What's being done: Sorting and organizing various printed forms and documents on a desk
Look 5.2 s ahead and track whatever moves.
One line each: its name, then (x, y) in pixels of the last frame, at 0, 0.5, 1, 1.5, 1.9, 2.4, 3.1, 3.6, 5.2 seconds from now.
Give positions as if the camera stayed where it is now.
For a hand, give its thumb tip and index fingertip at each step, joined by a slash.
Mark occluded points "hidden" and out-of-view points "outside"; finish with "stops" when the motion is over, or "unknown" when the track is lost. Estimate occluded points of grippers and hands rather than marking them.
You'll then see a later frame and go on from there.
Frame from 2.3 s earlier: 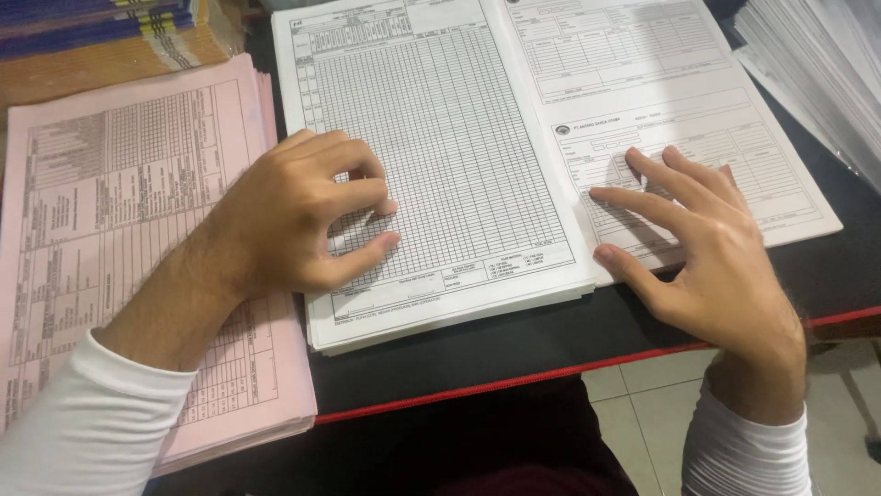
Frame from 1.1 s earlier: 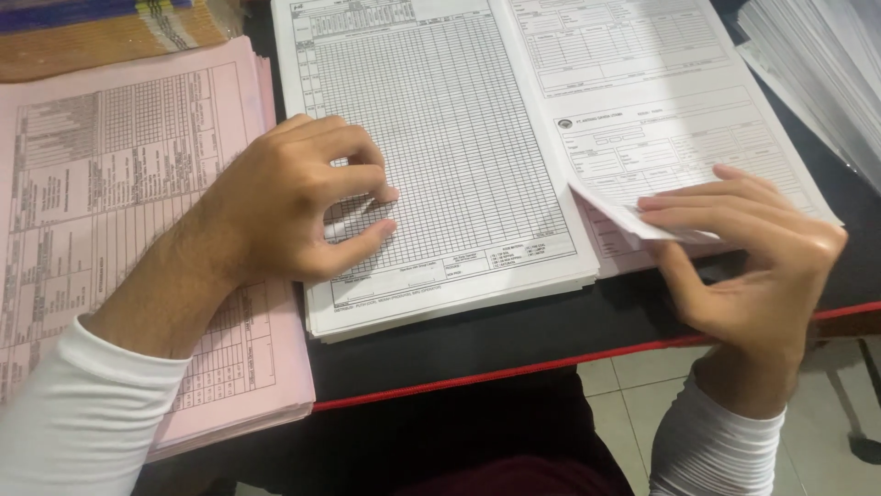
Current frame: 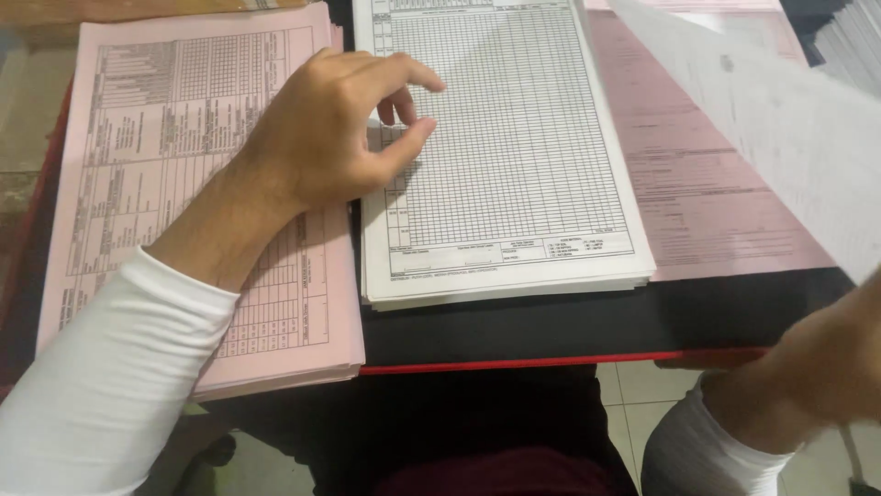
white form with round logo and tables: (768, 110) (511, 128) (493, 126) (482, 126) (474, 117) stops
pink form with horizontal sections: (702, 172) (702, 172) (702, 172) (702, 172) (702, 172) (702, 172) (738, 127) (730, 105) (178, 202)
left hand: (430, 125)/(442, 96) (433, 90)/(435, 51) (405, 105)/(390, 58) (420, 136)/(395, 52) (418, 154)/(409, 67) (414, 146)/(413, 59) (418, 139)/(414, 66) (416, 143)/(410, 61) (60, 121)/(3, 123)
right hand: (834, 212)/(845, 258) (447, 265)/(440, 275) (560, 257)/(584, 219) (535, 287)/(563, 222) (538, 280)/(566, 215) (655, 285)/(663, 205) (704, 304)/(710, 309) (862, 239)/(817, 270) (302, 388)/(300, 346)

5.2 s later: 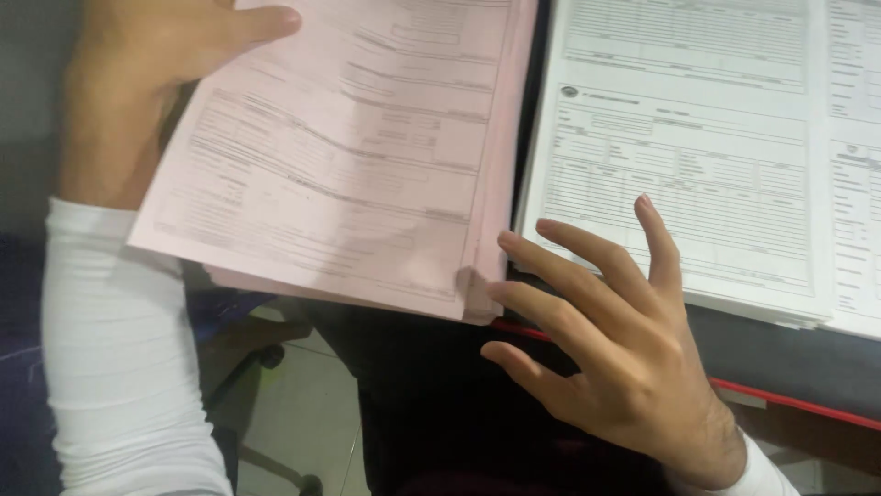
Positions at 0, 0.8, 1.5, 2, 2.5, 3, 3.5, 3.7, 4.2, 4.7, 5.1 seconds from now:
pink form with horizontal sections: (351, 124) (315, 117) (355, 108) (452, 59) stops
white docket form: (856, 158) (856, 158) (856, 158) (856, 158) (856, 158) (856, 158) outside outside outside (864, 94) (779, 90)
right hand: (481, 335)/(500, 293) (440, 290)/(421, 275) (430, 297)/(425, 285) (787, 283)/(809, 256) outside outside outside outside outside (734, 256)/(757, 240) (755, 294)/(806, 246)

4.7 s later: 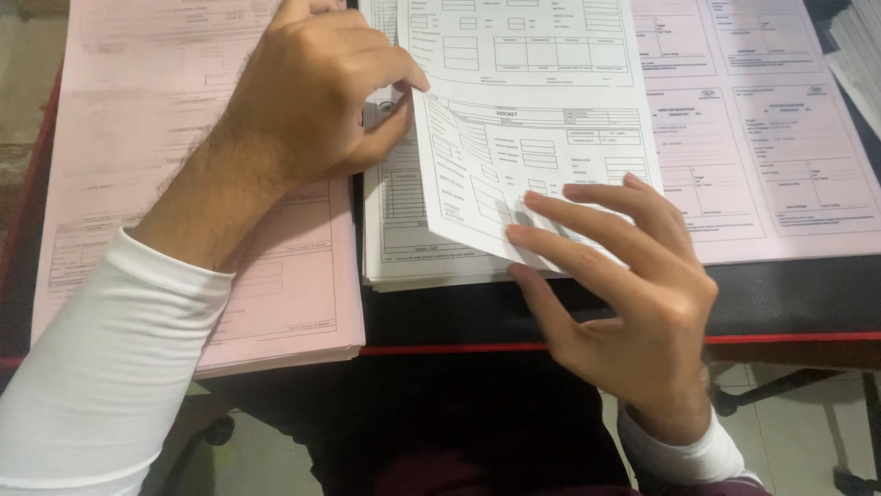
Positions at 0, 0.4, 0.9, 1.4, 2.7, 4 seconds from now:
white docket form: (530, 105) (498, 104) (495, 83) (484, 86) (484, 86) hidden
pink four-panel form with blue print: (736, 90) (736, 90) (736, 90) (736, 90) (748, 79) (457, 95)
left hand: (409, 85)/(417, 98) (359, 83)/(382, 81) (392, 82)/(377, 47) (407, 91)/(365, 74) (403, 85)/(369, 65) (402, 113)/(377, 60)
right hand: (517, 250)/(518, 237) (555, 275)/(581, 223) (562, 264)/(602, 195) (596, 239)/(614, 192) (777, 167)/(768, 146) (545, 258)/(563, 196)

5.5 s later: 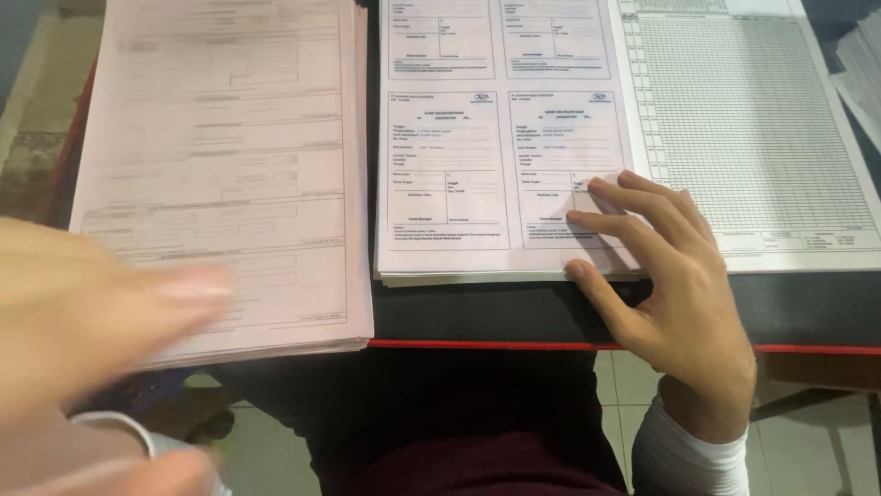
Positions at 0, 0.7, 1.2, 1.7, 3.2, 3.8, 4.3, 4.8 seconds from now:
white grid chart form: (736, 107) (736, 107) (736, 107) (795, 100) (859, 82) outside outside outside
right hand: (572, 265)/(573, 221) (691, 246)/(702, 203) (700, 235)/(711, 190) (712, 229)/(732, 178) (741, 216)/(743, 218) (735, 213)/(751, 235) (755, 216)/(770, 235) (759, 214)/(781, 236)

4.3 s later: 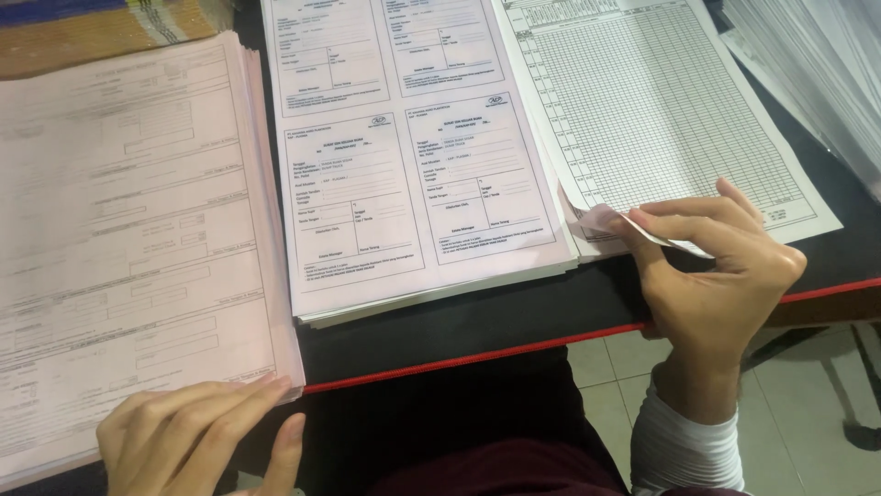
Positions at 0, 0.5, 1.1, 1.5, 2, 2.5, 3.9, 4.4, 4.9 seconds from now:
white grid chart form: (644, 91) (646, 90) (649, 90) (649, 89) (651, 89) (678, 102) (29, 375) (369, 180) (389, 188)
left hand: (296, 399)/(288, 384) (296, 398)/(283, 382) (297, 406)/(281, 381) (295, 404)/(282, 381) (297, 404)/(280, 383) (300, 417)/(277, 394) outside (283, 410)/(271, 376) (292, 422)/(278, 359)
right hand: (620, 205)/(635, 220) (623, 203)/(643, 219) (648, 209)/(635, 211) (645, 217)/(635, 213) (654, 223)/(642, 183) (747, 195)/(747, 178) (370, 359)/(330, 391) (561, 252)/(550, 266) (579, 253)/(565, 258)

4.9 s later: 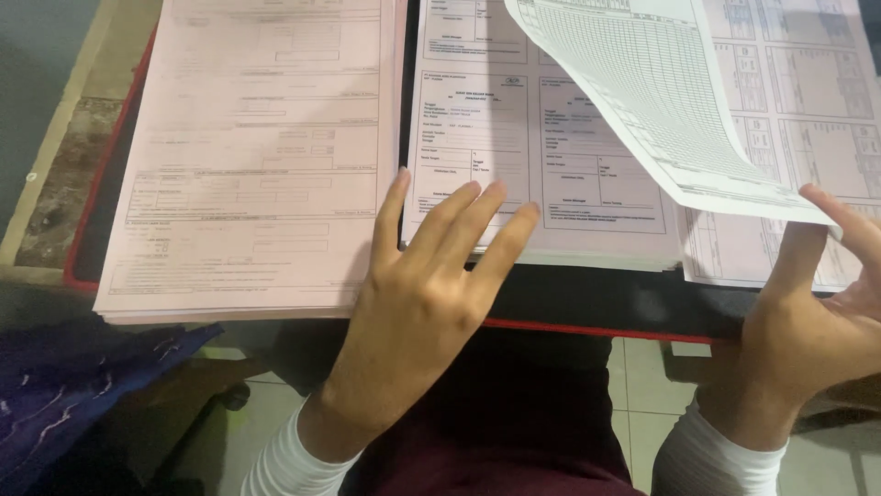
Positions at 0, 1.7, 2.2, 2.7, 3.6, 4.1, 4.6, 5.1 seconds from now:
pink four-panel form with blue print: (534, 80) (202, 149) (206, 150) (247, 123) stops
white grid chart form: (650, 94) hidden hidden (593, 138) (629, 113) (564, 105) stops
left hand: (529, 278)/(526, 221) (92, 315)/(133, 330) (84, 316)/(137, 322) (154, 353)/(161, 335) outside (501, 53)/outside (501, 47)/(473, 4) (502, 48)/(471, 12)

